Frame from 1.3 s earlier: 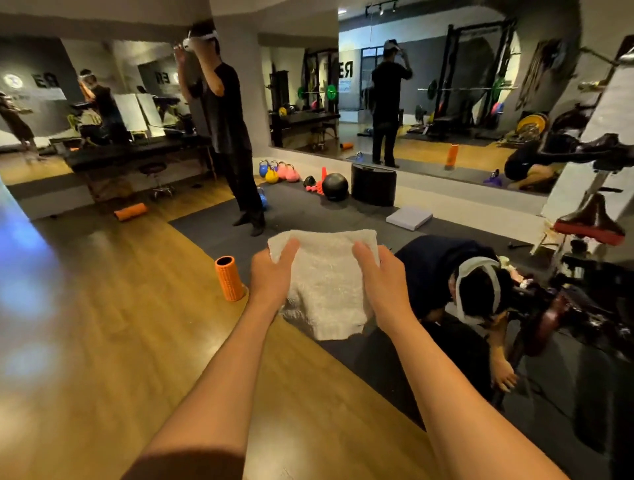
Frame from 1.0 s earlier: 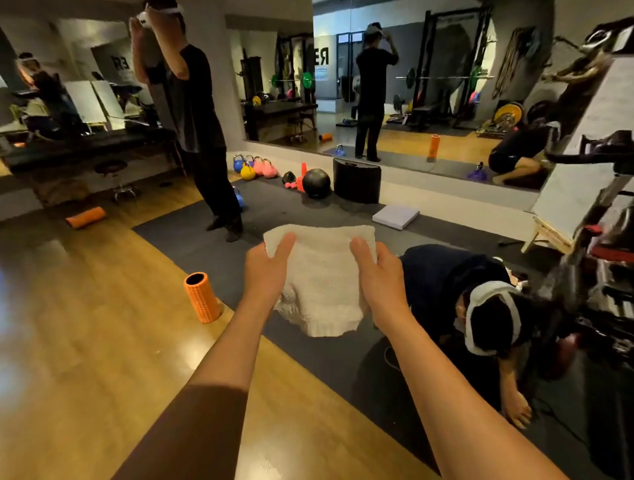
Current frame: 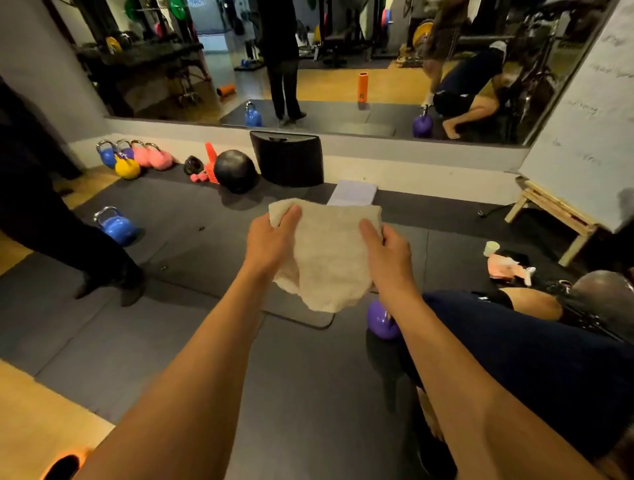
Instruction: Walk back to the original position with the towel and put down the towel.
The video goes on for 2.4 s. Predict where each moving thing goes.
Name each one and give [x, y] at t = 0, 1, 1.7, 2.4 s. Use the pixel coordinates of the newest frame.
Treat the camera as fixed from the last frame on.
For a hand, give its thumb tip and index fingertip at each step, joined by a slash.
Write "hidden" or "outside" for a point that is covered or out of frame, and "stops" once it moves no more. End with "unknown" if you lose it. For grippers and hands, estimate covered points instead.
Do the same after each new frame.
white towel: [326, 254] [282, 108] [264, 83] [268, 100]
left hand: [295, 205]/[299, 213] [269, 89]/[271, 96] [253, 75]/[257, 77] [260, 96]/[260, 96]
right hand: [365, 220]/[360, 237] [297, 92]/[296, 102] [274, 70]/[274, 73] [278, 95]/[278, 96]

